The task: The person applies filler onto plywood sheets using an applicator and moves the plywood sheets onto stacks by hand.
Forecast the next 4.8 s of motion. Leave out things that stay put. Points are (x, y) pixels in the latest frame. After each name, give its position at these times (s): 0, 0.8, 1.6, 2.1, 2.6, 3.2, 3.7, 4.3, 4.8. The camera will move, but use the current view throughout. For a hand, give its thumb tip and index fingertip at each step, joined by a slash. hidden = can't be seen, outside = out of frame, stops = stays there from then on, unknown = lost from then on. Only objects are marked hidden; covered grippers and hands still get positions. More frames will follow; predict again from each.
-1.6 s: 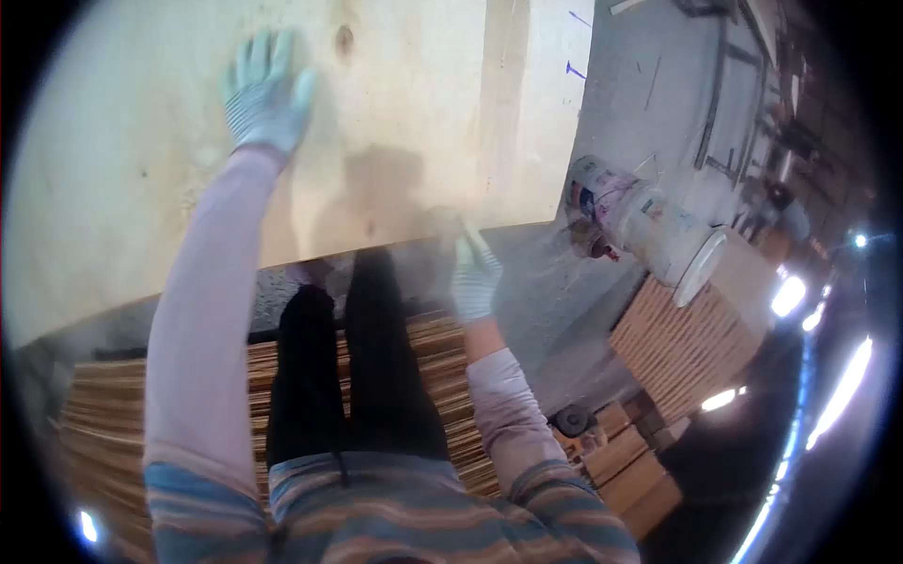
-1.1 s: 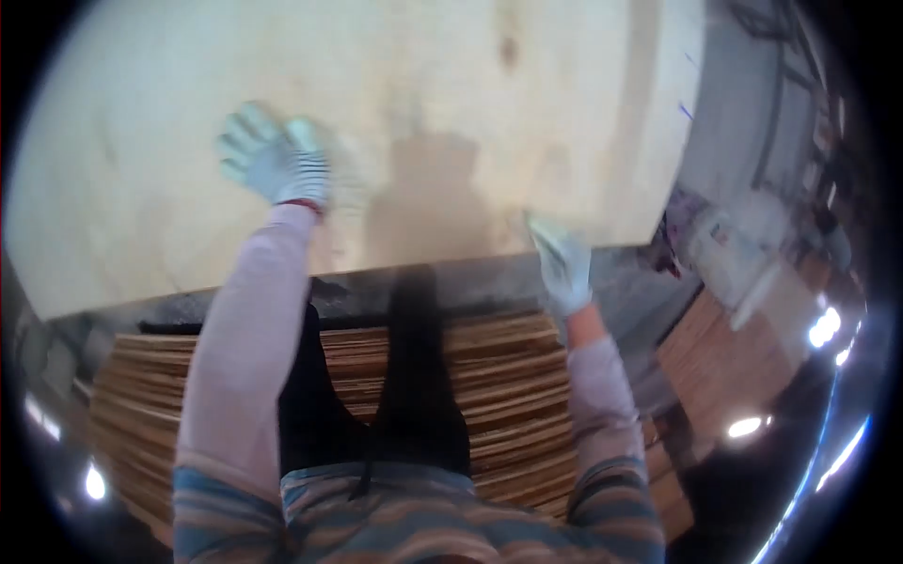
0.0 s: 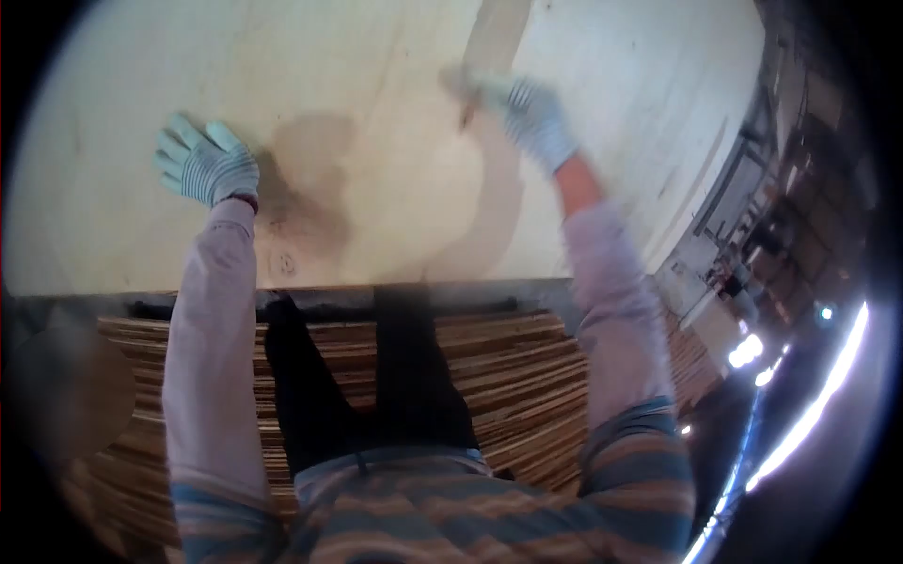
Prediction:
putty knife with filler: (471, 85) (322, 239) (118, 255) hidden hidden hidden (52, 280) (45, 258) (28, 310)
left hand: (216, 118)/(177, 113) (132, 197)/(103, 187) unknown
right hand: (472, 113)/(459, 91) (325, 249)/(325, 226) (125, 268)/(121, 256) unknown

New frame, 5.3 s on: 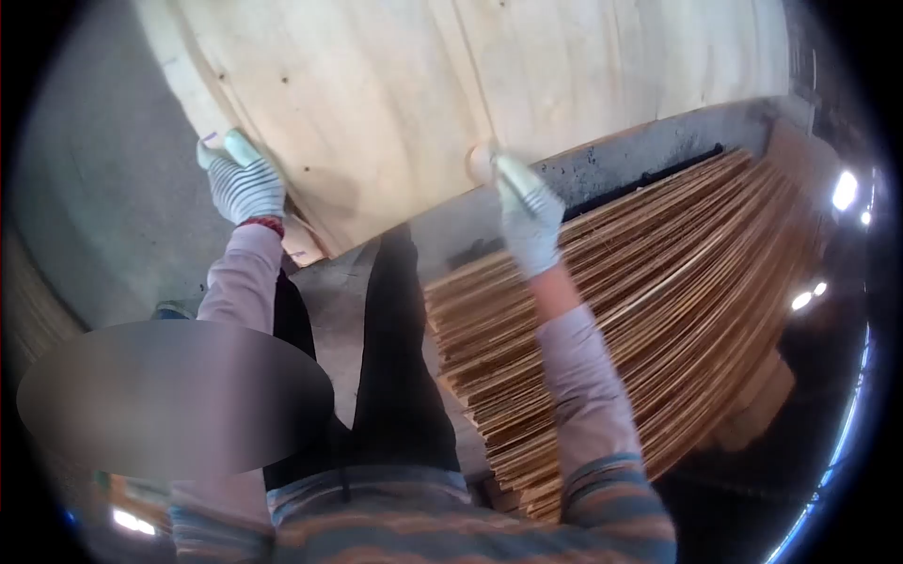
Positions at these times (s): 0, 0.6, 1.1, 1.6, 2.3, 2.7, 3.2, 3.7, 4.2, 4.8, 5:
putty knife with filler: (491, 164) (299, 157) (470, 422) outside (640, 462) (677, 452) (731, 444) (756, 392) (772, 379) (760, 351) (791, 321)
left hand: (234, 130)/(206, 143) (214, 287)/(213, 278) (454, 422)/(466, 377) (719, 492)/(739, 464) (717, 433)/(720, 430) (719, 434)/(720, 433) (769, 343)/(771, 345) (779, 348)/(776, 351) (797, 308)/(797, 311) (798, 308)/(796, 312) (811, 299)/(809, 306)
right hand: (496, 174)/(493, 158) (308, 175)/(299, 150) (481, 432)/(478, 409) outside/(626, 555) (639, 468)/(635, 468) (675, 456)/(673, 452) (731, 444)/(728, 442) (755, 392)/(751, 391) (772, 385)/(771, 383) (762, 350)/(759, 350) (792, 323)/(792, 322)

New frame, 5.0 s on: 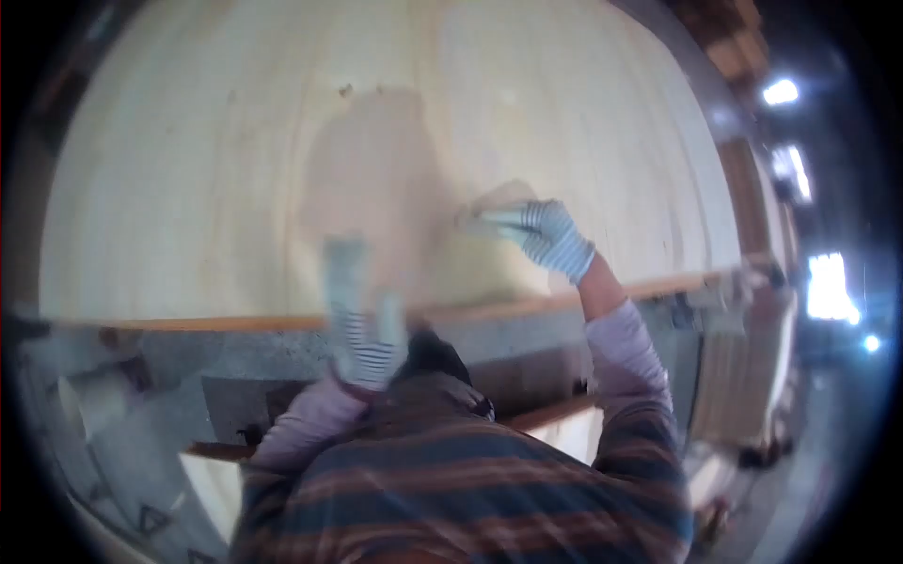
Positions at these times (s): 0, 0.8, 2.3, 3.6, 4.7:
putty knife with filler: (483, 219) (350, 303) (169, 27) (88, 135) (87, 411)
left hand: (379, 298)/(363, 254) (156, 282)/(142, 257) (51, 273)/(48, 254) (39, 262)/(41, 243) (49, 267)/(57, 279)
right hand: (502, 231)/(483, 214) (344, 278)/(345, 262) (166, 16)/(176, 10) (83, 145)/(92, 136) (86, 407)/(88, 406)

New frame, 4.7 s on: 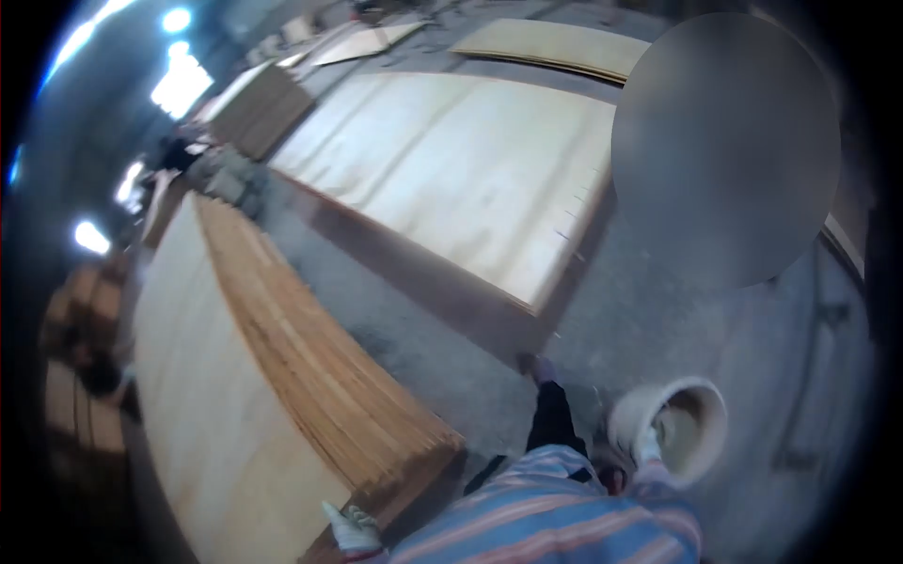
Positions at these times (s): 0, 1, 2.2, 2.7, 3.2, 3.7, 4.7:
large pale plywood sheet: (205, 395) (192, 312) (192, 330) (192, 326) (191, 329) (190, 328) (168, 302)
left hand: (323, 506)/(351, 505) (302, 375)/(302, 373) (261, 489)/(254, 503) (260, 489)/(254, 503) (261, 489)/(253, 503) (264, 489)/(255, 503) (190, 438)/(155, 444)
right hand: (650, 431)/(652, 430) (353, 213)/(378, 225) (355, 212)/(379, 222) (353, 212)/(376, 221) (354, 212)/(378, 221) (357, 214)/(381, 224) (413, 331)/(421, 338)

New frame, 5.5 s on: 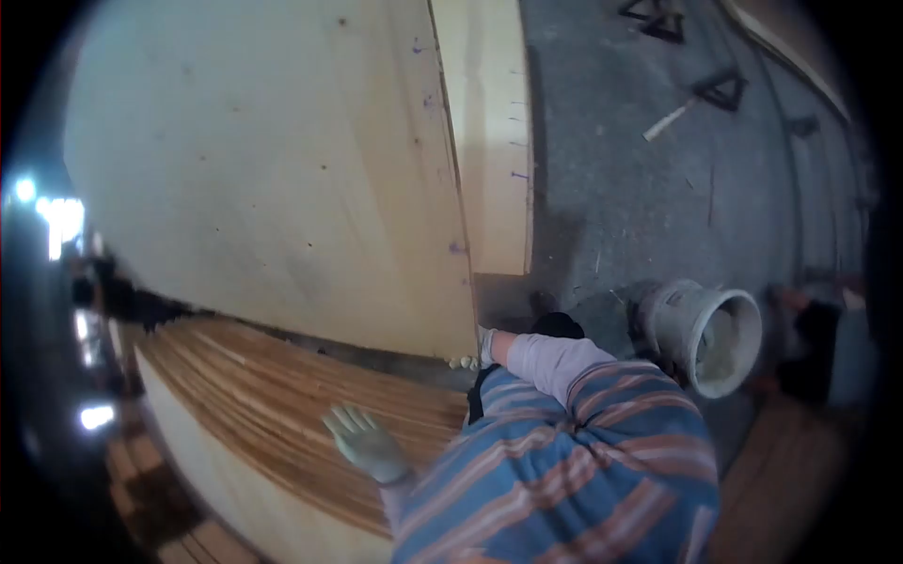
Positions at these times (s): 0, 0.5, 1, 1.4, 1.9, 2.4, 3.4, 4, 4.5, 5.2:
putty knife with filler: hidden hidden (702, 359) (718, 353) (741, 342) (481, 76) (427, 239) (406, 235) (372, 196) (302, 239)
large pale plywood sheet: (254, 176) (375, 218) stops
left hand: (334, 438)/(326, 416) (447, 348)/(447, 341) (536, 382)/(531, 378) (565, 397)/(555, 390) (464, 325)/(457, 324) (404, 160)/(388, 154) (383, 172)/(376, 157) (339, 193)/(326, 183) (299, 195)/(292, 184) (266, 202)/(263, 191)
right hand: (472, 325)/(456, 344) (561, 349)/(554, 359) (698, 371)/(694, 362) (688, 333)/(685, 327) (720, 323)/(719, 320) (486, 71)/(486, 65) (433, 246)/(436, 238) (407, 242)/(408, 232) (371, 197)/(375, 190) (301, 236)/(308, 234)

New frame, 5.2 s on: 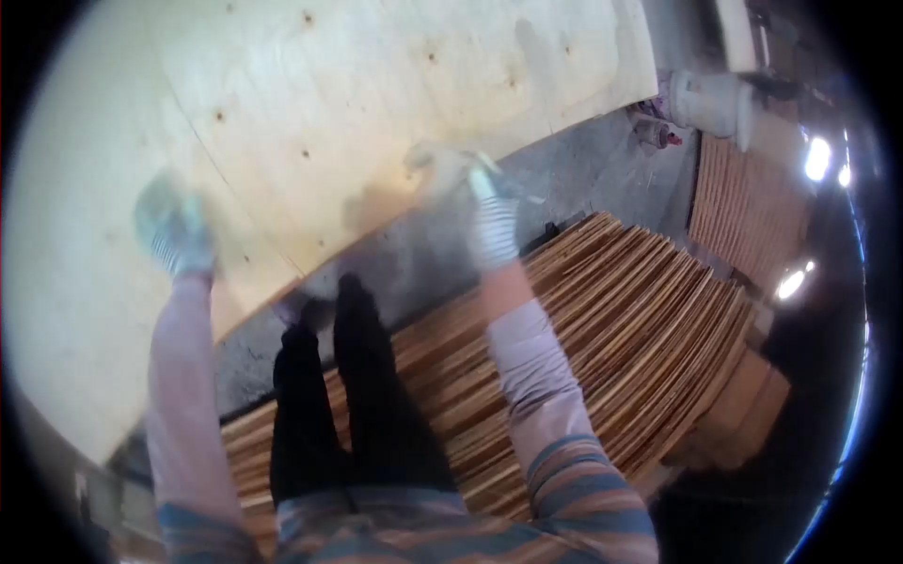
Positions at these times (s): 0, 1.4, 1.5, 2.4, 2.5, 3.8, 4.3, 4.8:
putty knife with filler: (460, 172) (169, 141) (229, 237) (51, 151) (57, 211) (148, 392) hidden (78, 240)
left hand: (195, 194)/(166, 175) (73, 223)/(53, 230) (75, 225)/(55, 234) (57, 302)/(44, 307) (56, 300)/(44, 306) (71, 318)/(53, 306) unknown
right hand: (470, 165)/(463, 154) (178, 137)/(166, 125) (245, 241)/(223, 229) (51, 151)/(55, 144) (61, 208)/(56, 204) (151, 394)/(149, 381) unknown

